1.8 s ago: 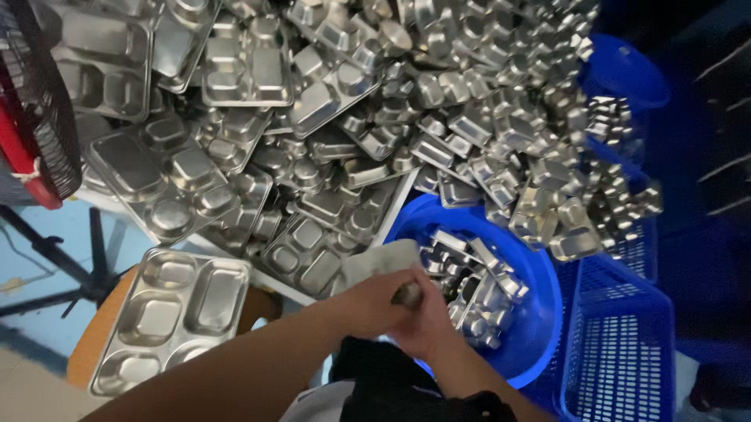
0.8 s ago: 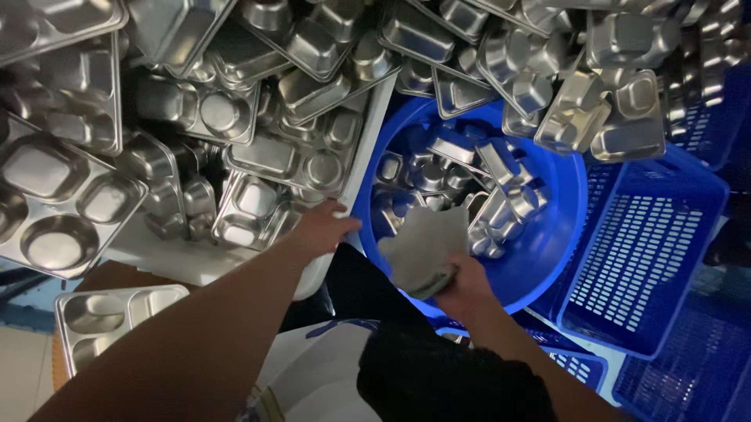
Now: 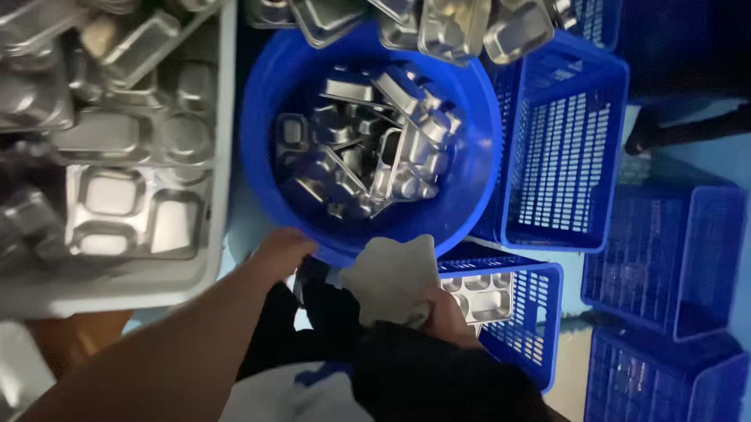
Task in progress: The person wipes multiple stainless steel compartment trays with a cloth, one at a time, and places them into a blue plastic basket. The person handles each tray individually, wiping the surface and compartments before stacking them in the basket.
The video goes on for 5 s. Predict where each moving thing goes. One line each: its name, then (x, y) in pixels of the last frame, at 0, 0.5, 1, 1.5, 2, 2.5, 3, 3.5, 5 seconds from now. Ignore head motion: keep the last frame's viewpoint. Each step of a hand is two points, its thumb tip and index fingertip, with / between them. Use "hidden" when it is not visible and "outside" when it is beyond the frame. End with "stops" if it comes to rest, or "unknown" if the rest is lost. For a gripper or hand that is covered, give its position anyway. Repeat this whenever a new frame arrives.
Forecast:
grey wiping cloth: (391, 279) (405, 302) (401, 360) (464, 320) (447, 374) hidden hidden hidden outside
steel compartment tray: hidden hidden (354, 246) (387, 221) (487, 325) hidden hidden hidden hidden
left hand: (315, 247)/(308, 245) (374, 222)/(360, 218) (341, 255)/(335, 245) (312, 267)/(318, 248) (326, 310)/(213, 179) unknown
right hand: (413, 299)/(407, 290) (439, 321)/(436, 316) (438, 364)/(439, 357) (480, 350)/(480, 324) outside/(602, 352) unknown

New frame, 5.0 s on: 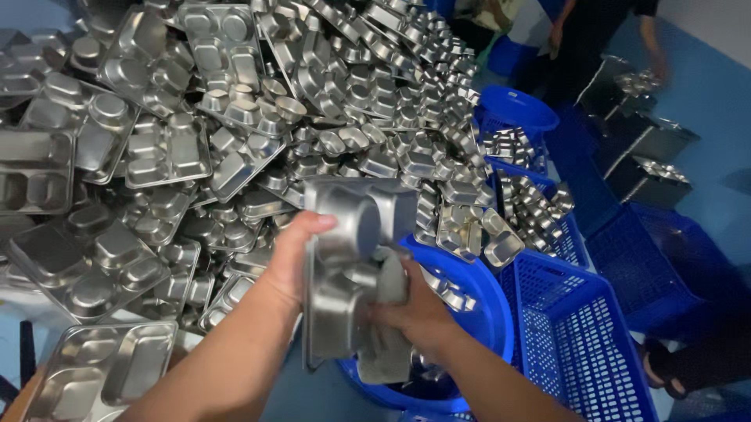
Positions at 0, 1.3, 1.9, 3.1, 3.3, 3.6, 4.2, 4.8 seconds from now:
grey wiping cloth: (391, 299) (408, 143) (386, 208) (354, 307) (391, 287) (331, 216) (334, 236) (352, 274)
steel compartment tray: (352, 272) (329, 231) (243, 193) (322, 206) (329, 243) (351, 241) (355, 248) (336, 294)
left hand: (322, 219)/(354, 228) (310, 205)/(356, 188) (137, 139)/(203, 122) (277, 202)/(302, 206) (308, 226)/(308, 228) (328, 216)/(335, 245) (320, 203)/(339, 221) (326, 226)/(347, 251)
right hand: (369, 310)/(385, 266) (392, 133)/(405, 135) (348, 112)/(318, 130) (357, 262)/(347, 274) (371, 290)/(389, 288) (319, 285)/(327, 228) (325, 279)/(318, 211) (347, 242)/(333, 236)

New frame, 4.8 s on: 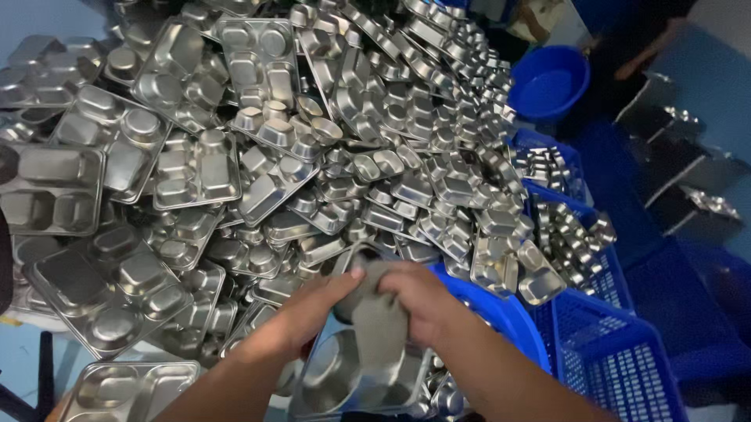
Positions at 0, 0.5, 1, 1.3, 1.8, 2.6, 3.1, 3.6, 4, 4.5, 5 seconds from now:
grey wiping cloth: (378, 319) (369, 271) (356, 360) (388, 307) (415, 270) (457, 241) (446, 224) (411, 159) (394, 237) (599, 164) (448, 309)
steel compartment tray: (361, 346) (349, 240) (413, 255) (401, 266) (378, 256) (365, 252) (380, 278) (375, 262) (385, 272) (358, 208) (418, 222)
left hand: (358, 269)/(375, 294) (315, 218)/(338, 234) (389, 240)/(391, 244) (352, 224)/(381, 231) (318, 236)/(353, 228) (294, 236)/(341, 224) (300, 255)/(342, 243) (306, 231)/(351, 227) (325, 245)/(355, 239) (268, 202)/(320, 194) (383, 281)/(334, 200)
right hand: (376, 283)/(361, 274) (379, 334)/(345, 278) (373, 318)/(372, 289) (417, 293)/(394, 288) (413, 262)/(434, 245) (469, 235)/(457, 215) (442, 215)/(435, 194) (401, 222)/(401, 198) (377, 266)/(391, 217) (612, 176)/(604, 137) (458, 245)/(438, 240)

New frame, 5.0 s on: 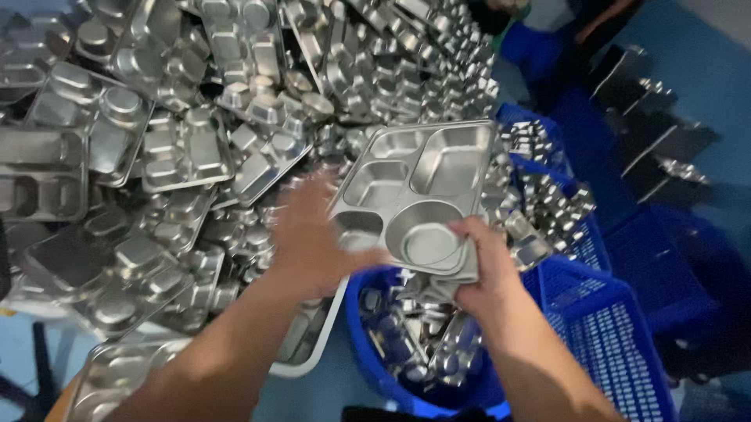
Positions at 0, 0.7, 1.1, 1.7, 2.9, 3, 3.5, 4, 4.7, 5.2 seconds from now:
grey wiping cloth: (446, 281) (480, 190) (436, 279) (427, 300) (430, 224) (422, 242) (442, 247) (420, 270) (405, 304) outside
steel compartment tray: (413, 197) (376, 215) (381, 195) (375, 201) (411, 277) (397, 292) (368, 269) (376, 257) (391, 242) (425, 346)
left hand: (381, 258)/(327, 178) (307, 146)/(363, 140) (398, 298)/(449, 214) (307, 192)/(325, 188) (378, 212)/(390, 196) (359, 216)/(375, 208) (348, 210)/(359, 185) (337, 203)/(342, 185) (333, 204)/(346, 198) (412, 316)/(398, 308)
right hand: (454, 218)/(433, 214) (488, 201)/(482, 181) (466, 200)/(428, 202) (413, 255)/(411, 247) (383, 243)/(405, 227) (392, 248)/(395, 232) (421, 244)/(443, 239) (410, 262)/(405, 261) (455, 279)/(413, 270) (443, 420)/outside

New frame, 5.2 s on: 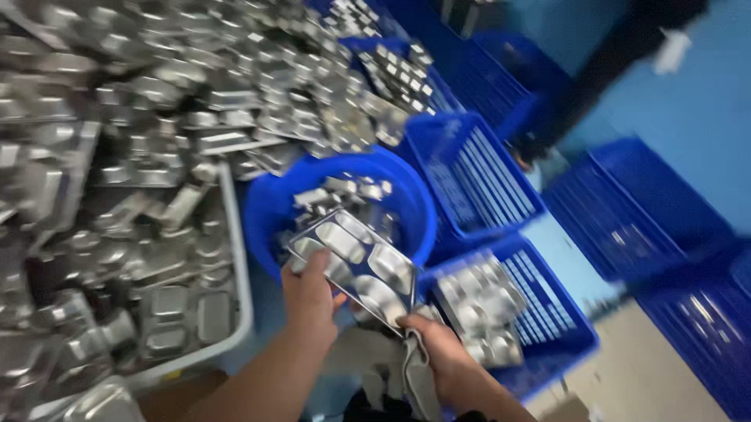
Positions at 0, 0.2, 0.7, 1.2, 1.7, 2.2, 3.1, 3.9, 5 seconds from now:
grey wiping cloth: (393, 366) (443, 413) (542, 382) (448, 338) (346, 312) (280, 316) (260, 296) (262, 286) (409, 254)
steel compartment tray: (354, 267) (407, 321) (507, 278) (482, 309) stops
left hand: (324, 255)/(309, 254) (376, 310)/(370, 305) (466, 274)/(432, 267) (444, 278)/(417, 273) (326, 288)/(320, 250) (280, 313)/(271, 310) (249, 339)/(225, 321) (310, 317)/(308, 292) (329, 311)/(316, 305)
right hand: (400, 317)/(388, 332) (452, 377)/(448, 384) (552, 354)/(543, 366) (450, 320)/(438, 319) (344, 315)/(329, 305) (328, 245)/(311, 242) (280, 235)/(284, 231) (291, 240)/(272, 271) (427, 230)/(409, 240)

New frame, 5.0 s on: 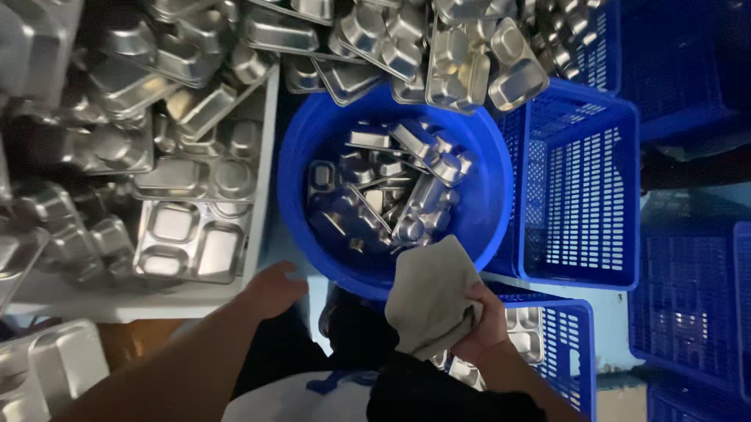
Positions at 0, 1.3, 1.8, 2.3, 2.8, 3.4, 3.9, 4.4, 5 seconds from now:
grey wiping cloth: (432, 295) (446, 334) (470, 199) (520, 273) (308, 253) (86, 394) outside (290, 413) (564, 116)
steel compartment tray: (350, 220) (393, 248) (429, 157) (395, 146) (233, 198) outside (169, 264) (179, 332) (7, 363)
left hand: (309, 288)/(300, 266) (390, 248)/(363, 237) (445, 206)/(423, 137) (154, 49)/(260, 115) (332, 279)/(306, 161) unknown
right hand: (471, 289)/(441, 275) (481, 331)/(475, 340) (481, 198)/(461, 198) (573, 190)/(529, 178) (693, 230)/(400, 157) outside outside/(211, 365) outside/(221, 338) (537, 155)/(541, 86)

